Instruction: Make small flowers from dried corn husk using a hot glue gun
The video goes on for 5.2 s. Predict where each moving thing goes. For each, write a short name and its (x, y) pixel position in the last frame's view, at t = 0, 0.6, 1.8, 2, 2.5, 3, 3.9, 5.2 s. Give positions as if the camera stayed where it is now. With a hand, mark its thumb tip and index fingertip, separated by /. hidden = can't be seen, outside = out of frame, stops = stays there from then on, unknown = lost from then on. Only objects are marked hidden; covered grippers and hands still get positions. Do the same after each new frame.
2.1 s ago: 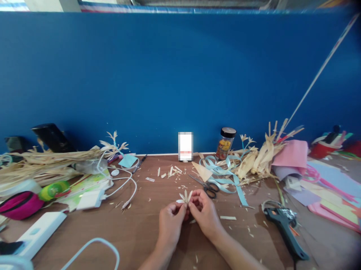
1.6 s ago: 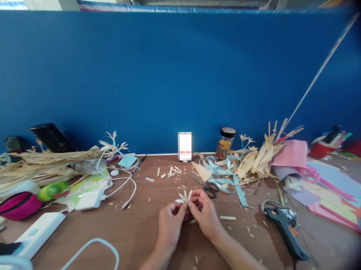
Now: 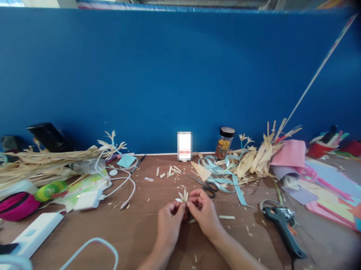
right hand: (189, 202)/(191, 196) (189, 200)/(191, 196) (190, 200)/(191, 196) (190, 200)/(191, 197) (189, 202)/(191, 198) (190, 201)/(188, 202) stops

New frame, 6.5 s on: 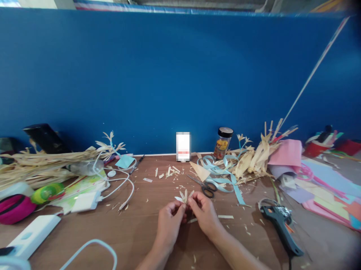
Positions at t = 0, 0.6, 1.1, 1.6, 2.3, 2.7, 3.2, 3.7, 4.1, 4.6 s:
black hot glue gun: (279, 224) (279, 224) (279, 224) (279, 224) (279, 224) (279, 224) (279, 224) (280, 222) (291, 222) (234, 214)
right hand: (191, 198)/(190, 205) (190, 199)/(190, 205) (190, 199)/(190, 206) (190, 199)/(190, 206) (189, 201)/(189, 205) (190, 200)/(189, 205) (187, 221)/(181, 215) (274, 232)/(283, 227) (287, 232)/(293, 220) (242, 233)/(234, 217)

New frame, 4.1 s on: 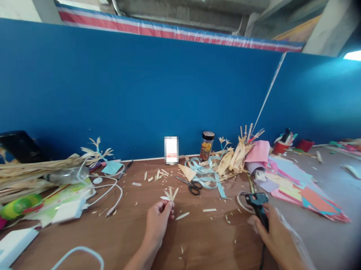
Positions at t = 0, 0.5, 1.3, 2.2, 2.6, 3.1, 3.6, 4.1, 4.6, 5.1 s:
black hot glue gun: (259, 207) (212, 203) (188, 182) (190, 183) (189, 183) (192, 183) (193, 199) (191, 204) stops
right hand: (256, 215)/(260, 205) (218, 216)/(213, 206) (180, 194)/(183, 192) (181, 194)/(185, 192) (180, 195)/(185, 193) (191, 187)/(189, 192) (196, 205)/(190, 215) (195, 209)/(191, 219) (193, 210)/(191, 220) (192, 210)/(191, 222)

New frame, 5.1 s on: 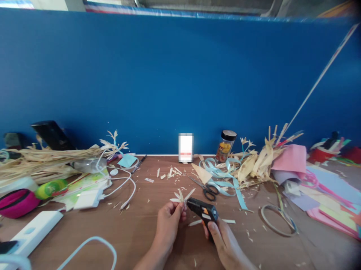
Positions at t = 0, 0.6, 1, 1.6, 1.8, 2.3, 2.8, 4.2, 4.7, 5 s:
small corn husk flower: (181, 199) (181, 198) (181, 198) (181, 198) (180, 198) (181, 198) (186, 200) (186, 200) (190, 201) (190, 201)
black hot glue gun: (206, 213) (206, 212) (207, 211) (207, 211) (210, 209) (248, 212) (277, 223) (281, 228) stops
left hand: (183, 202)/(186, 207) (184, 202)/(186, 207) (184, 202)/(186, 208) (184, 202)/(186, 208) (184, 202)/(185, 208) (185, 203)/(186, 207) (190, 207)/(190, 212) (190, 207)/(189, 210) stops
right hand: (210, 221)/(207, 233) (211, 221)/(208, 234) (211, 220)/(208, 232) (210, 220)/(208, 232) (213, 219)/(210, 229) (255, 228)/(258, 215) (283, 236)/(293, 231) (195, 203)/(191, 205) (196, 203)/(194, 211) (197, 203)/(193, 211)

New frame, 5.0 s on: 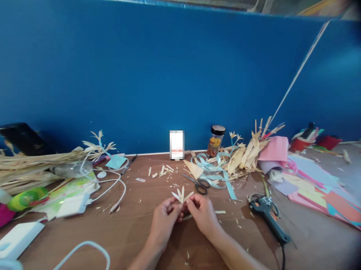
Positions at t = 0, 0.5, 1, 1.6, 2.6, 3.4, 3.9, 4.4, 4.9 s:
left hand: (183, 204)/(183, 199) (184, 205)/(184, 201) (184, 205)/(184, 206) (184, 204)/(184, 206) (185, 205)/(185, 206) (186, 203)/(184, 206) (184, 202)/(183, 207) (182, 201)/(183, 205) (183, 203)/(185, 204)

